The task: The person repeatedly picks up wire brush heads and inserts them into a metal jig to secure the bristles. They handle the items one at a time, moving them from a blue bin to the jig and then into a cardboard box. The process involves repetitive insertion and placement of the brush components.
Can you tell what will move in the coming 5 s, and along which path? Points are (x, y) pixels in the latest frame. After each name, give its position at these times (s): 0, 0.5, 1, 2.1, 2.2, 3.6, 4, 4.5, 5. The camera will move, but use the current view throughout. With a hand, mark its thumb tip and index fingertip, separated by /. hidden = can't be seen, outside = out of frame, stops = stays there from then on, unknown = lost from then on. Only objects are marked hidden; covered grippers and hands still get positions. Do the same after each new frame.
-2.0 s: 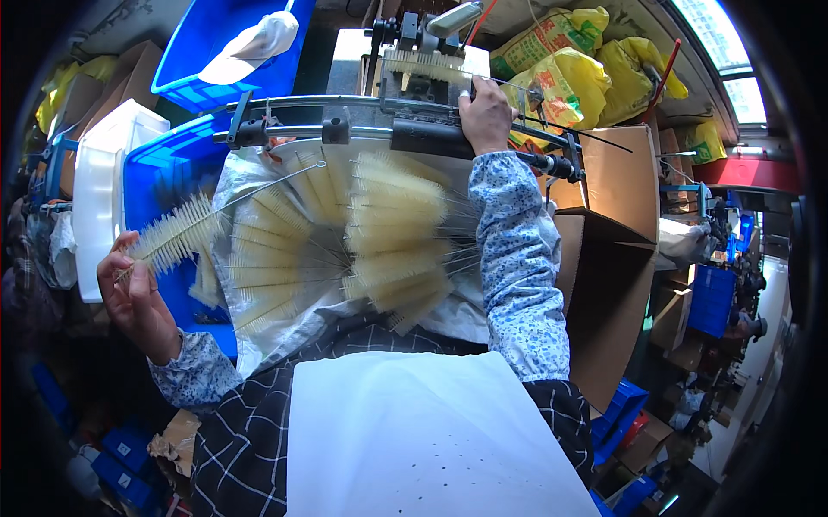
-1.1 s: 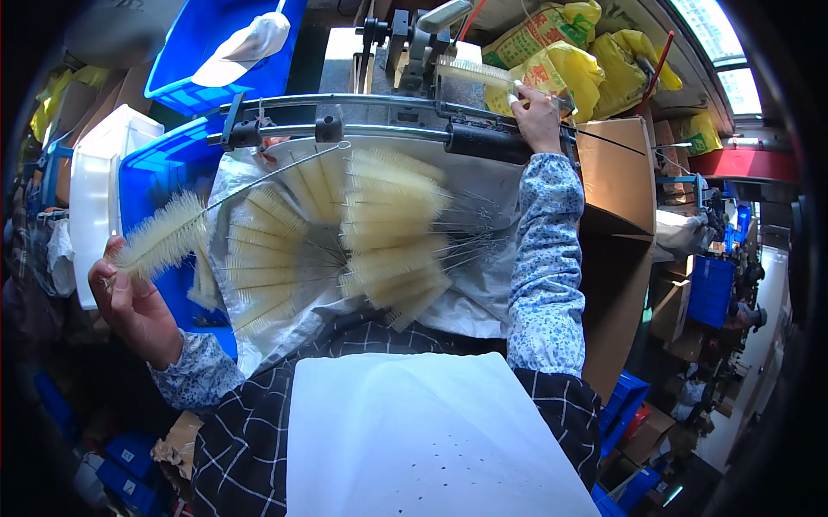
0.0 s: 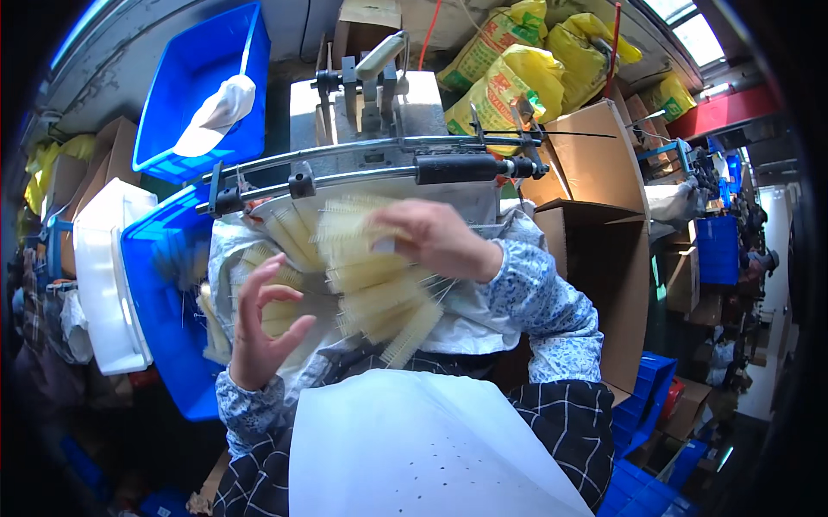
cream bottle brush with wire handle: (362, 225) (427, 110) (419, 103) (419, 100) (418, 100) (452, 97) (451, 180) hidden hidden
cream bottle brush with wire handle: hidden (273, 313) (269, 308) (194, 305) (194, 306) (223, 290) (327, 300) (416, 131) (421, 108)
left hand: (303, 318)/(276, 275) (259, 330)/(243, 311) (245, 315)/(233, 290) (151, 340)/(129, 315) (151, 341)/(129, 315) (153, 337)/(134, 310) (259, 316)/(240, 290) (273, 304)/(254, 285) (276, 338)/(263, 318)
right hand: (388, 241)/(379, 221) (449, 122)/(437, 108) (441, 110)/(425, 100) (452, 120)/(458, 99) (451, 120)/(456, 100) (501, 102)/(502, 92) (522, 179)/(509, 167) (439, 142)/(427, 127) (443, 120)/(430, 107)

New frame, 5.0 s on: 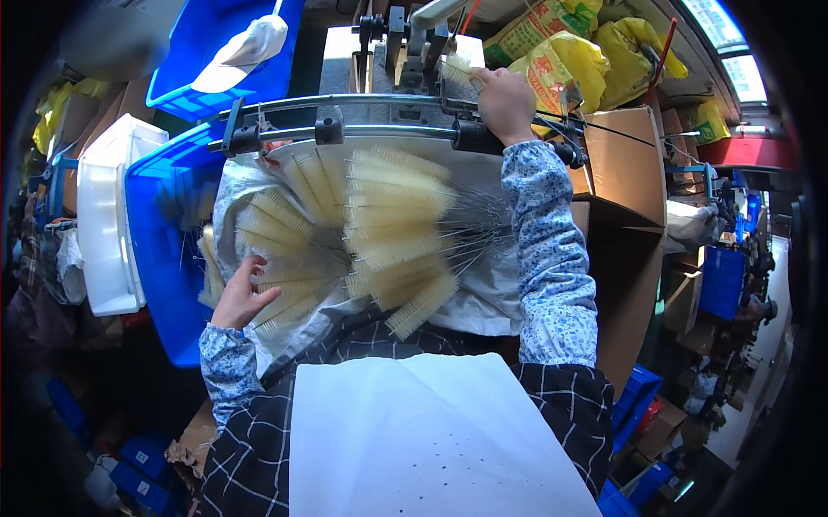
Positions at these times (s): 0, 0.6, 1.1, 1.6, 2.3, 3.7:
cream bottle brush with wire handle: (463, 72) (474, 66) (470, 65) (441, 60) (435, 59) hidden
cream bottle brush with wire handle: (292, 280) (287, 269) (194, 268) (175, 278) (187, 271) (464, 79)
left hand: (276, 289)/(264, 267) (250, 281)/(243, 265) (143, 314)/(125, 298) (118, 344)/(104, 318) (130, 330)/(114, 308) (252, 277)/(237, 250)
right hand: (485, 88)/(473, 72) (496, 79)/(491, 55) (500, 90)/(508, 73) (476, 85)/(483, 70) (470, 83)/(478, 68) (484, 89)/(472, 72)

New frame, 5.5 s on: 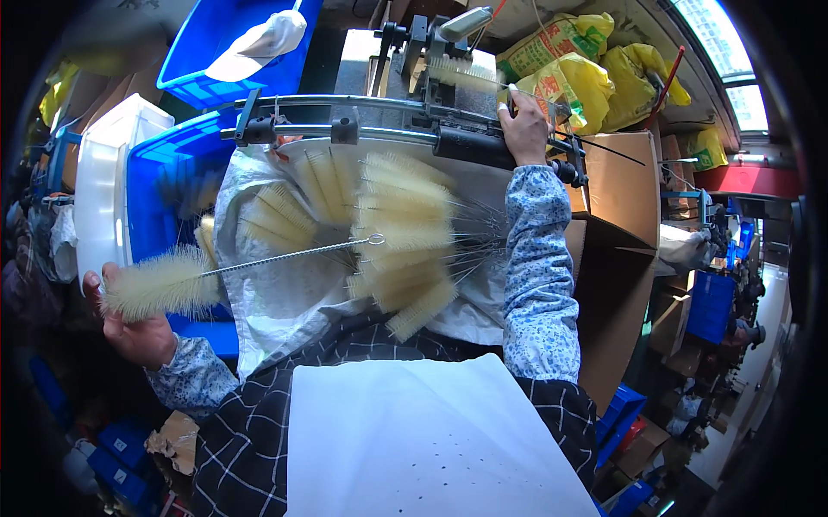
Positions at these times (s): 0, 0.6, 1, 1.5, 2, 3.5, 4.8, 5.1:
cream bottle brush with wire handle: (472, 76) (410, 62) (458, 74) (503, 87) hidden hidden hidden hidden
cream bottle brush with wire handle: (184, 279) (193, 279) (197, 265) (297, 217) (407, 193) (494, 85) (409, 62) (443, 71)
cream bottle brush with wire handle: hidden hidden hidden hidden hidden (277, 246) (169, 215) (177, 211)
left hand: (113, 325)/(92, 276) (116, 304)/(103, 262) (128, 297)/(111, 259) (208, 214)/(203, 176) (378, 200)/(363, 161) (254, 248)/(252, 236) (122, 264)/(109, 258) (128, 257)/(114, 252)
right hand: (502, 106)/(511, 89) (441, 91)/(452, 75) (487, 101)/(495, 87) (553, 108)/(553, 102) (446, 204)/(430, 177) (518, 107)/(532, 86) (443, 88)/(452, 74) (478, 97)/(486, 85)

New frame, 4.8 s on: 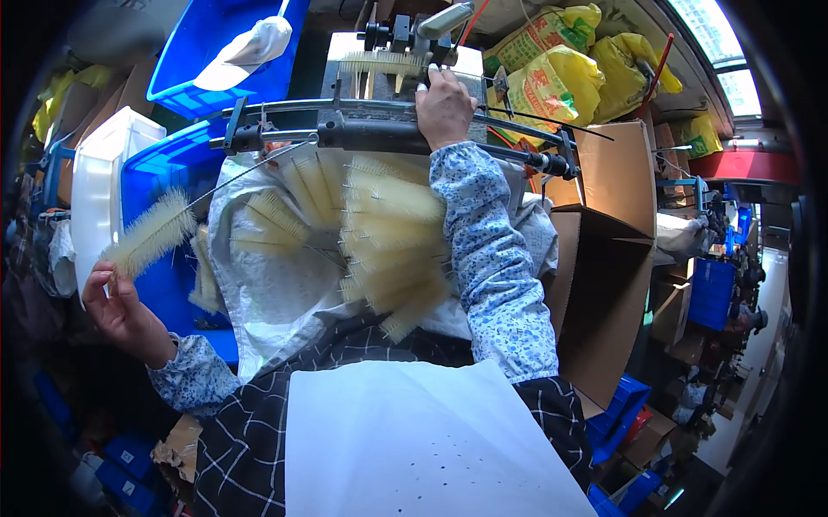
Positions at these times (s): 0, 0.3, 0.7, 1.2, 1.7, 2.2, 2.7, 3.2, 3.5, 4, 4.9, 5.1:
cream bottle brush with wire handle: (391, 63) (425, 70) (475, 82) (493, 85) (572, 141) (587, 156) (583, 161) (595, 159) (633, 120) (619, 55) outside (137, 19)
cream bottle brush with wire handle: (160, 227) (168, 224) (174, 221) (177, 216) (179, 202) (176, 207) (172, 215) (170, 217) (169, 219) (166, 220) (152, 244) (182, 238)
left hand: (118, 277)/(106, 272) (124, 270)/(110, 266) (131, 268)/(116, 262) (132, 260)/(118, 256) (131, 241)/(119, 232) (128, 250)/(118, 240) (128, 255)/(116, 247) (127, 257)/(114, 249) (126, 258)/(115, 250) (123, 263)/(109, 255) (122, 287)/(108, 284) (145, 274)/(128, 271)
right hand: (426, 87)/(434, 73) (461, 94)/(469, 81) (507, 104)/(513, 91) (539, 108)/(536, 101) (615, 181)/(619, 172) (623, 200)/(630, 193) (624, 204)/(632, 198) (635, 206)/(642, 202) (689, 198)/(697, 199) (709, 165)/(721, 171) unknown

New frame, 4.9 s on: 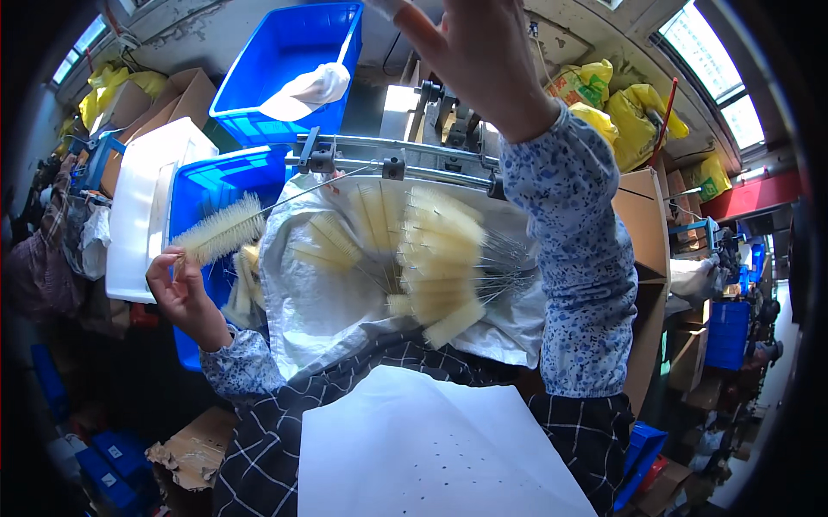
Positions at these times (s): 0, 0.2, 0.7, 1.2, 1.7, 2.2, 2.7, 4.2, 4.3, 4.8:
cream bottle brush with wire handle: (358, 18) (288, 22) hidden hidden hidden hidden hidden hidden hidden hidden
cream bottle brush with wire handle: (230, 227) (268, 225) (475, 262) (503, 141) (499, 135) (494, 129) (515, 136) (459, 117) (469, 120) (514, 133)
large bunch of cream bottle brushes: (442, 261) (442, 261) (442, 261) (443, 274) (436, 287) (438, 274) stops
left hand: (189, 258)/(175, 252) (223, 248)/(205, 242) (452, 266)/(462, 253) (477, 253)/(469, 207) (467, 292)/(461, 246) (370, 210)/(370, 187) (349, 253)/(350, 223) (215, 234)/(203, 209) (211, 236)/(200, 212) (209, 238)/(200, 216)
right hand: outside (366, 204)/(357, 163) (481, 271)/(469, 250) (515, 154)/(506, 136) (510, 148)/(500, 133) (506, 135)/(495, 125) (533, 160)/(549, 142) (483, 143)/(492, 130) (495, 146)/(504, 132) (537, 157)/(543, 144)

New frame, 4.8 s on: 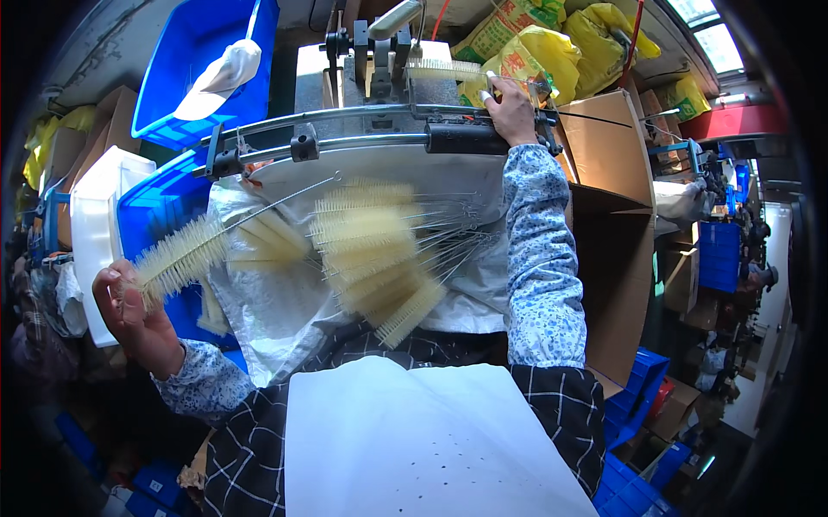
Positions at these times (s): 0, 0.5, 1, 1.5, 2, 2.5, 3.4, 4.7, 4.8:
cream bottle brush with wire handle: (453, 70) (449, 72) (531, 81) (520, 64) (502, 28) (473, 19) (104, 45) hidden hidden
cream bottle brush with wire handle: (190, 252) (190, 256) (192, 244) (181, 252) (180, 252) (177, 255) (207, 301) (438, 80) (437, 81)
left hand: (129, 295)/(116, 274) (129, 299)/(114, 276) (123, 282)/(112, 259) (118, 290)/(105, 270) (115, 296)/(105, 271) (118, 295)/(105, 272) (149, 336)/(129, 313) (252, 258)/(241, 254) (243, 256)/(235, 253)
right hand: (484, 93)/(489, 77) (501, 81)/(494, 74) (583, 105)/(582, 97) (587, 92)/(589, 79) (592, 58)/(601, 52) (583, 41)/(595, 35) (158, 60)/(152, 14) (462, 94)/(449, 78) (461, 94)/(450, 79)

